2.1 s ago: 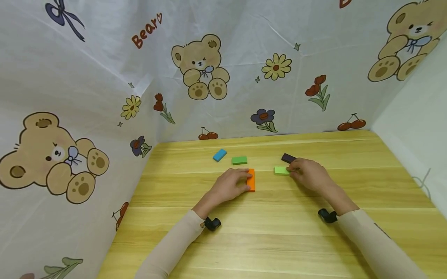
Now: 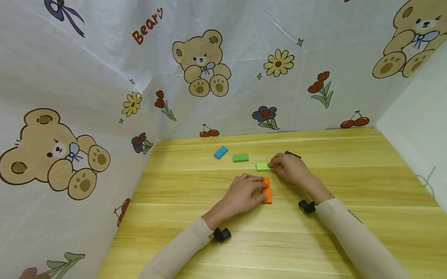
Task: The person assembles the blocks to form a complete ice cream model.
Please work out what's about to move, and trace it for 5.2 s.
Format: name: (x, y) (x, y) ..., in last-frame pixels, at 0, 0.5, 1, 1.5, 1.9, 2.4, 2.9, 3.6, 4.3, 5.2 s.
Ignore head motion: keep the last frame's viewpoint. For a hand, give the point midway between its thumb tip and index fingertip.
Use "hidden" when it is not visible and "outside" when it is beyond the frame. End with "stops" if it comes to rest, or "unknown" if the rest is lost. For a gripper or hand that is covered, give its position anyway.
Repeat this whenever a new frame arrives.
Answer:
left hand: (271, 192) (263, 167) (264, 167) (263, 168) (262, 171) (262, 174) (262, 175) (270, 181) (272, 187) (272, 187)
right hand: (273, 168) (273, 169) (273, 169) (274, 170) (274, 173) (274, 176) (274, 177) (273, 178) (274, 177) (298, 158)

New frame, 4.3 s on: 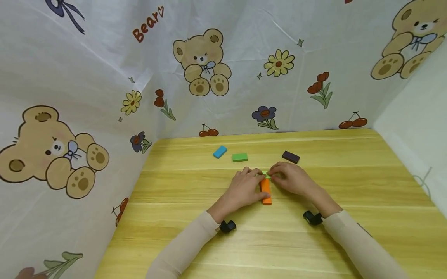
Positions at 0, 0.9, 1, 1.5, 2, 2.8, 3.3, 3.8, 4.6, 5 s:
dark purple block: (291, 157) (290, 156) (290, 156) (290, 157) (283, 158) (267, 159) (260, 159) (259, 159) (261, 163) (262, 165)
right hand: (273, 177) (297, 158) (298, 158) (298, 158) (292, 157) (275, 157) (269, 158) (267, 158) (270, 163) (271, 166)

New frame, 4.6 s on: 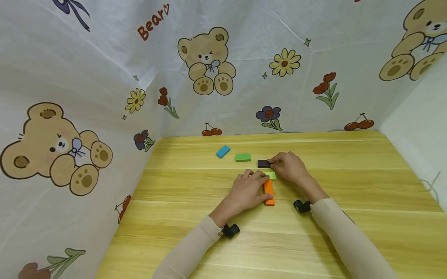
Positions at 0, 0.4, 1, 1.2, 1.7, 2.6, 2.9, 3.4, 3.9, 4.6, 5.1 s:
green block: (243, 157) (243, 157) (243, 157) (243, 157) (243, 157) (243, 157) (243, 157) (243, 157) (243, 157) (248, 157) (257, 157)
left hand: (275, 188) (275, 187) (275, 188) (275, 188) (274, 187) (273, 184) (260, 170) (241, 155) (242, 157) (247, 157) (255, 156)
right hand: (274, 164) (274, 166) (276, 168) (275, 169) (272, 175) (271, 181) stops

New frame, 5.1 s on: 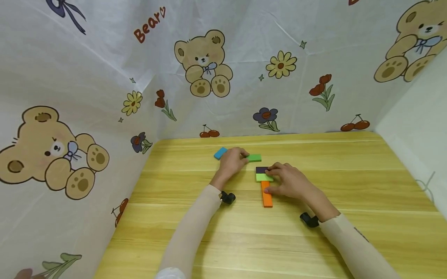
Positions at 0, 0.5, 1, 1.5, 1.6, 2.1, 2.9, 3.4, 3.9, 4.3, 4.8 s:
green block: (254, 158) (262, 158) (263, 159) (263, 162) stops
blue block: (220, 153) (220, 153) (220, 153) (220, 153) (220, 153) (220, 153) (220, 153) (220, 153) (221, 153) (223, 153) (229, 153)
left hand: (252, 158) (260, 158) (261, 159) (261, 162) (261, 162) (262, 163) (258, 162) (230, 152) (222, 153) (224, 153) (230, 152)

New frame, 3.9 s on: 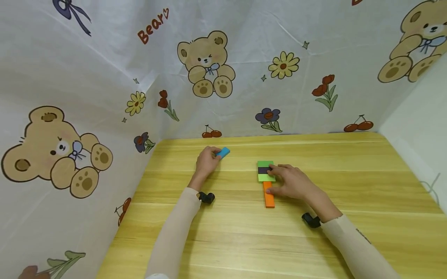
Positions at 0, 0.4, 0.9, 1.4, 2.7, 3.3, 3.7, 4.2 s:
blue block: (223, 153) (225, 153) (232, 153) (240, 153) (261, 153) (264, 153) (264, 155) (265, 157)
left hand: (224, 153) (226, 153) (232, 152) (240, 152) (260, 151) (264, 152) (263, 154) (263, 156)

